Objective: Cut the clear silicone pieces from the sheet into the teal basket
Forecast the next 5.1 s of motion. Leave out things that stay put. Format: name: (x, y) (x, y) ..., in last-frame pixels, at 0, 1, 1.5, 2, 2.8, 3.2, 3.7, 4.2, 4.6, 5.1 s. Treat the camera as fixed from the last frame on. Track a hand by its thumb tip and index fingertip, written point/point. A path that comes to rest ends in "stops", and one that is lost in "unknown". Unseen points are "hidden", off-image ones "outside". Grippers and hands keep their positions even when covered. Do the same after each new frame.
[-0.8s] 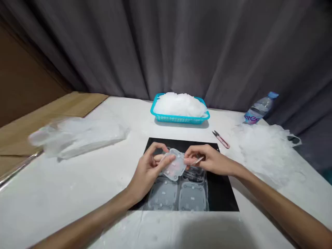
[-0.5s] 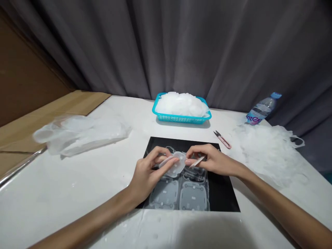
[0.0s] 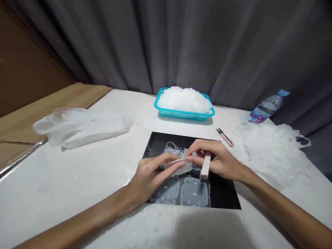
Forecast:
white craft knife: (206, 165) (208, 143) (218, 80) (199, 84) (191, 165) (198, 133) (196, 165) (197, 174) (195, 176) (200, 184)
clear molded silicone sheet: (181, 183) (181, 183) (179, 177) (177, 177) (180, 179) (179, 173) (176, 178) (177, 178) stops
clear silicone piece: (179, 165) (186, 153) (201, 85) (193, 91) hidden hidden hidden hidden hidden hidden
clear silicone piece: (195, 193) (195, 193) (195, 193) (195, 193) (195, 193) (193, 185) (190, 189) stops
clear silicone piece: (167, 191) (167, 191) (167, 191) (167, 191) (167, 191) (165, 184) (161, 185) stops
left hand: (180, 165)/(182, 162) (176, 151)/(180, 152) (175, 166)/(172, 160) (173, 165)/(177, 161) (172, 183)/(183, 155) (170, 181)/(177, 149) (171, 182)/(177, 159) stops
right hand: (188, 161)/(186, 160) (193, 145)/(190, 149) (208, 79)/(207, 86) (193, 84)/(196, 85) (195, 156)/(184, 149) (194, 131)/(192, 124) (186, 158)/(175, 168) (176, 173)/(175, 173) (175, 175)/(172, 176) (179, 176)/(175, 177)

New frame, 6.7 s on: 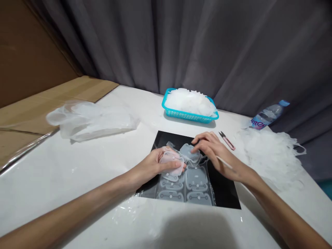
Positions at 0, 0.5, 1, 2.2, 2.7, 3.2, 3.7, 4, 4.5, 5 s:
white craft knife: (222, 160) (204, 168) (201, 160) (200, 175) (193, 156) (209, 175) (208, 160) (206, 151) (212, 95) (231, 150)
clear molded silicone sheet: (186, 179) (187, 181) (188, 181) (193, 183) (191, 177) (192, 181) (192, 181) (190, 178) (186, 175) (181, 178)
clear silicone piece: (172, 165) (173, 165) (174, 171) (178, 181) (178, 191) (188, 170) (184, 162) (192, 148) (204, 94) hidden
clear silicone piece: (197, 179) (197, 179) (197, 179) (197, 179) (197, 179) (197, 179) (197, 179) (197, 179) (197, 179) (191, 164)
clear silicone piece: (172, 181) (172, 181) (172, 181) (172, 181) (172, 181) (172, 181) (172, 181) (172, 181) (172, 181) (169, 167)
left hand: (187, 163)/(183, 162) (186, 164)/(181, 166) (189, 174)/(181, 176) (189, 170)/(181, 182) (189, 186)/(180, 197) (187, 163)/(186, 171) (181, 155)/(183, 155) (190, 188)/(186, 150) (182, 179)/(179, 142) (172, 140)/(164, 136)
right hand: (200, 148)/(190, 155) (187, 164)/(185, 162) (193, 154)/(193, 155) (190, 171)/(191, 171) (187, 147)/(186, 148) (191, 173)/(183, 153) (193, 159)/(187, 146) (200, 140)/(198, 141) (209, 92)/(208, 94) (232, 133)/(214, 133)

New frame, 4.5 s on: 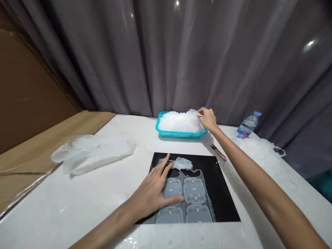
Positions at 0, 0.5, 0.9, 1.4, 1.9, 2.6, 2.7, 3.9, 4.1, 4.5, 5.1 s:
white craft knife: (200, 115) (222, 163) (219, 190) (224, 195) (220, 195) (227, 200) (225, 202) (232, 170) (220, 205) (225, 193) (211, 188)
clear molded silicone sheet: (183, 194) (179, 197) (183, 193) (182, 193) (183, 192) (184, 194) (183, 193) (184, 188) (181, 198) stops
clear silicone piece: (195, 190) (186, 182) (195, 179) (195, 179) (195, 179) (195, 179) (195, 179) (201, 158) (190, 180) (186, 186) (185, 195)
clear silicone piece: (172, 189) (167, 188) (169, 181) stops
left hand: (182, 200)/(176, 162) (169, 161)/(161, 158) (163, 162)/(159, 163) (194, 209)/(195, 179) (195, 210)/(198, 177) (195, 215)/(199, 180) (195, 215)/(199, 179) (194, 197)/(190, 174) (184, 167)/(188, 172) (193, 185)/(188, 177) (194, 196)/(188, 188)
right hand: (197, 113)/(196, 114) (218, 148)/(206, 149) (199, 188)/(199, 189) (202, 195)/(200, 195) (202, 198)/(198, 197) (208, 198)/(201, 199) (207, 199)/(200, 200) (210, 158)/(205, 159) (197, 198)/(186, 188) (209, 173)/(200, 172) (200, 177)/(195, 172)

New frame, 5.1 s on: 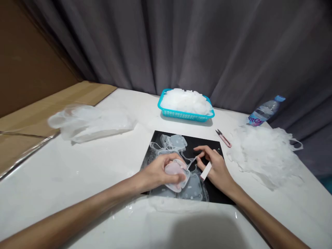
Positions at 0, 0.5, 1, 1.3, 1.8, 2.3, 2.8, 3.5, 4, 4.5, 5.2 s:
white craft knife: (206, 171) (205, 176) (205, 174) (200, 170) (208, 193) (214, 197) (211, 182) (206, 99) (201, 167) (196, 179) (194, 183)
clear molded silicone sheet: (175, 178) (176, 182) (178, 179) (177, 171) (178, 183) (178, 183) (178, 183) (172, 174) stops
clear silicone piece: (177, 175) (176, 173) (180, 178) (197, 204) (180, 167) (182, 174) (182, 164) (200, 102) hidden hidden hidden
left hand: (188, 176)/(183, 168) (187, 174)/(182, 165) (186, 176)/(186, 178) (186, 205)/(197, 207) (185, 170)/(184, 169) (187, 174)/(182, 171) (178, 169)/(174, 164) (171, 178)/(173, 161) (166, 184)/(175, 160) (169, 186)/(180, 165) (169, 186)/(181, 164)
right hand: (197, 159)/(192, 154) (189, 163)/(184, 163) (188, 172)/(191, 176) (195, 158)/(196, 162) (192, 173)/(190, 170) (193, 173)/(190, 170) (194, 160)/(193, 160) (206, 93)/(205, 96) (181, 159)/(180, 168) (175, 175)/(173, 171) (173, 178)/(171, 178)

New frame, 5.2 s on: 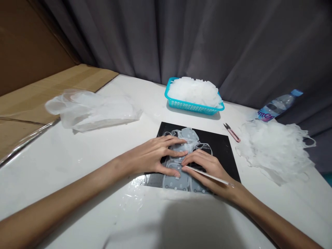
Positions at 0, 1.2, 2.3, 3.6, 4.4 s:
white craft knife: (207, 176) (211, 182) (229, 140) (209, 172) (202, 168)
clear silicone piece: (176, 156) (176, 156) (205, 130) (179, 167) (178, 161)
left hand: (179, 177)/(191, 156) (180, 176)/(190, 154) (179, 174)/(185, 133) (191, 167)/(184, 157) (190, 159)/(183, 157)
right hand: (185, 170)/(183, 169) (187, 170)/(185, 169) (214, 129)/(208, 130) (193, 160)/(187, 153) (193, 155)/(193, 159)

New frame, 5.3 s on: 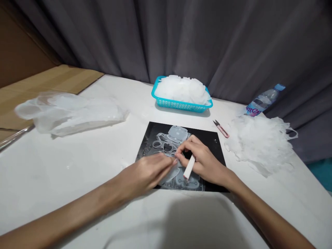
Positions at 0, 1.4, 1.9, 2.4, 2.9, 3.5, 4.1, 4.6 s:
white craft knife: (189, 167) (208, 183) (287, 129) (309, 151) (222, 177) (223, 183) (227, 191) (228, 193)
clear molded silicone sheet: (175, 160) (176, 164) (177, 162) (176, 149) (177, 149) stops
clear silicone piece: (167, 171) (176, 160) (255, 118) hidden hidden hidden hidden hidden
left hand: (171, 169)/(178, 172) (166, 161)/(171, 160) (174, 187)/(184, 168) (179, 169)/(182, 147) (181, 190)/(191, 174) (182, 201)/(193, 177) (182, 204)/(195, 176) (181, 200)/(194, 174)
right hand: (179, 154)/(179, 156) (191, 159)/(189, 157) (264, 116)/(267, 117) (307, 126)/(262, 122) (199, 175)/(198, 174) (199, 178)/(194, 179) (202, 176)/(198, 179) (201, 178)/(198, 180)

